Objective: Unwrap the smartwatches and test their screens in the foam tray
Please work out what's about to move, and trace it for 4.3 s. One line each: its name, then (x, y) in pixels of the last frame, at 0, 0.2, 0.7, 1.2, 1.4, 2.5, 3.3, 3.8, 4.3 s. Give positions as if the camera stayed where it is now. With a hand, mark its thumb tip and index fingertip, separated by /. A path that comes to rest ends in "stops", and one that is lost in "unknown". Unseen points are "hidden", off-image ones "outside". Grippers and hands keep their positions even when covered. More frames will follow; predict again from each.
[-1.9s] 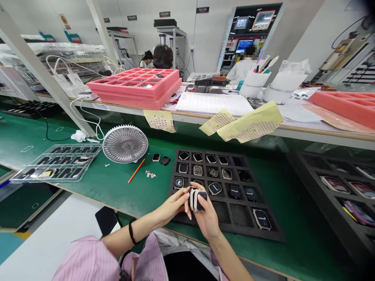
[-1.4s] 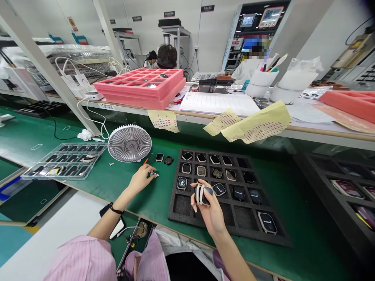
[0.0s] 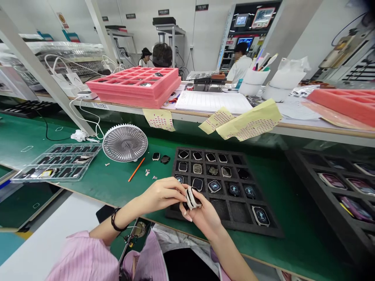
stack of smartwatches: (192, 198) (191, 201) (184, 210) (189, 201) (189, 201) (189, 202) (186, 215) (190, 197) (189, 198)
left hand: (183, 200)/(188, 203) (183, 204)/(187, 206) (182, 215)/(176, 205) (148, 171)/(146, 172) (151, 172)/(148, 172) (178, 203)/(185, 202) (185, 220)/(187, 207) (189, 207)/(197, 184) (192, 201)/(200, 186)
right hand: (191, 188)/(182, 187) (189, 190)/(181, 191) (179, 204)/(175, 200) (187, 193)/(181, 184) (188, 192)/(182, 184) (188, 192)/(178, 188) (181, 207)/(176, 213) (186, 192)/(193, 173) (189, 196)/(190, 177)

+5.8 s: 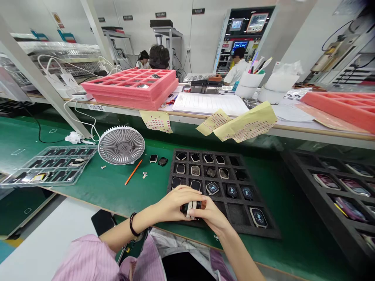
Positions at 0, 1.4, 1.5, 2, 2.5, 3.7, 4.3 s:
stack of smartwatches: (192, 209) (198, 201) (198, 202) stops
orange pry stick: (134, 172) (134, 172) (133, 170) (130, 181) (113, 185) (114, 177) (115, 173)
left hand: (198, 217)/(206, 201) (141, 174)/(145, 172) (133, 175)/(133, 172) (124, 190)/(124, 193) (117, 187)/(118, 189) (121, 183)/(122, 182) (122, 179)/(123, 180)
right hand: (187, 213)/(184, 199) (193, 206)/(191, 194) stops

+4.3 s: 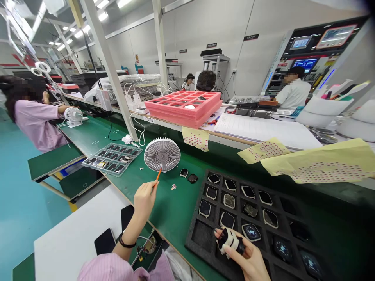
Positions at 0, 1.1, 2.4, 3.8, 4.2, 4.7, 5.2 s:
stack of smartwatches: (230, 243) (230, 242) (238, 239) (255, 261) (250, 257) (238, 256) (238, 256)
orange pry stick: (158, 177) (159, 176) (201, 216) (204, 232) (202, 232) (221, 224) (186, 196)
left hand: (158, 184)/(158, 184) (158, 185)/(160, 185) (196, 206)/(201, 211) outside/(255, 244) (253, 275)/(251, 250) (232, 233)/(233, 229) (191, 196)/(197, 196)
right hand: (225, 243)/(223, 229) (226, 242)/(223, 229) (244, 233)/(231, 223) (291, 269)/(285, 260) (269, 272)/(259, 256) (267, 263)/(255, 248) (214, 177)/(215, 178)

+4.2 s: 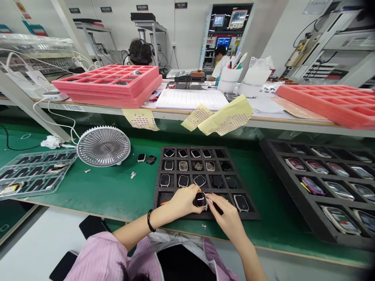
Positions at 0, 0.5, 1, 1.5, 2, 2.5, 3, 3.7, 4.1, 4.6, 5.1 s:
stack of smartwatches: (200, 201) (193, 204) stops
orange pry stick: (163, 203) (175, 189) (143, 181) (142, 178) (149, 182) (150, 177) (152, 177) (142, 172) (133, 177) (133, 180) (159, 171)
silver smartwatch: (169, 152) (169, 152) (169, 152) (168, 154) (167, 154) (156, 163) (152, 170) (148, 172) (163, 152) stops
silver smartwatch: (183, 153) (183, 153) (183, 153) (183, 153) (183, 153) (183, 153) (183, 153) (183, 153) (182, 153) (180, 154) (165, 160)
left hand: (202, 210)/(200, 196) (184, 192)/(185, 189) (147, 179)/(154, 176) (144, 181)/(154, 179) (144, 183)/(153, 184) (148, 179)/(154, 187) (149, 178)/(155, 188) (146, 172)/(150, 180) (138, 178)/(136, 187) (136, 180)/(136, 182) (156, 173)/(162, 181)
right hand: (210, 203)/(204, 197) (207, 199)/(200, 193) (168, 155)/(170, 155) (166, 155)/(168, 155) (164, 156)/(168, 155) (155, 158)/(154, 159) (149, 161)/(151, 167) (148, 164)/(148, 166) (163, 149)/(165, 151) (179, 150)/(184, 154) (164, 153)/(165, 156)

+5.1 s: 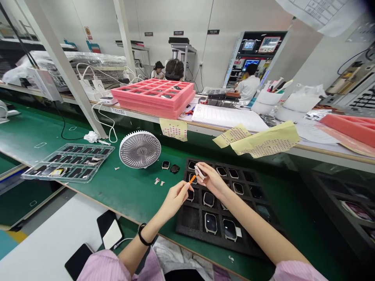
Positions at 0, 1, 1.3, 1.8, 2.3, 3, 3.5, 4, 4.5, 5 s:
orange pry stick: (190, 182) (185, 180) (173, 180) (161, 185) (190, 185) (198, 184) (197, 185) (180, 181) (165, 185) (161, 183)
silver smartwatch: (199, 172) (194, 180) (201, 168) (209, 167) stops
silver smartwatch: (221, 171) (221, 171) (221, 171) (220, 169) (212, 167) (205, 181) (203, 183) (209, 171) (225, 171) (225, 171)
left hand: (189, 184)/(192, 193) (189, 182)/(188, 192) (179, 181)/(177, 192) (166, 185)/(163, 194) (188, 185)/(190, 192) (198, 185)/(198, 197) (197, 186)/(198, 198) (188, 180)/(181, 190) (171, 185)/(166, 194) (168, 183)/(166, 188)
right hand: (198, 164)/(196, 167) (189, 171)/(190, 176) (200, 161)/(199, 163) (215, 164)/(217, 166) (212, 161)/(211, 167) (200, 168)/(197, 173) (198, 169)/(192, 171) (209, 164)/(208, 166) (228, 166)/(230, 168) (228, 163)/(232, 164)

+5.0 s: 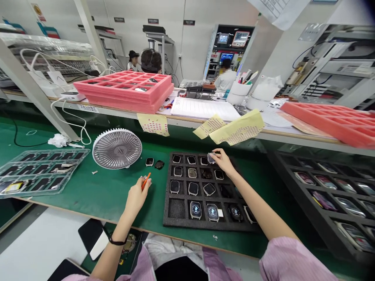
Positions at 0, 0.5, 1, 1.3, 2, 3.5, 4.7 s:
orange pry stick: (145, 181) (185, 179) (185, 181) (177, 175) (148, 186) (191, 185) (144, 177)
silver smartwatch: (212, 158) (189, 174) (189, 177) (189, 174) (217, 162) stops
black smartwatch: (227, 163) (227, 163) (227, 163) (227, 163) hidden (196, 182) (231, 162)
left hand: (152, 180)/(150, 186) (183, 181)/(185, 194) (184, 182)/(185, 195) (185, 176)/(183, 187) (152, 185)/(150, 194) (192, 186)/(193, 199) (148, 177)/(148, 183)
right hand: (209, 154)/(212, 154) (185, 165)/(187, 169) (184, 167)/(186, 170) (184, 167)/(187, 170) (216, 155)/(216, 158) (190, 172)/(192, 176) (230, 161)/(230, 163)

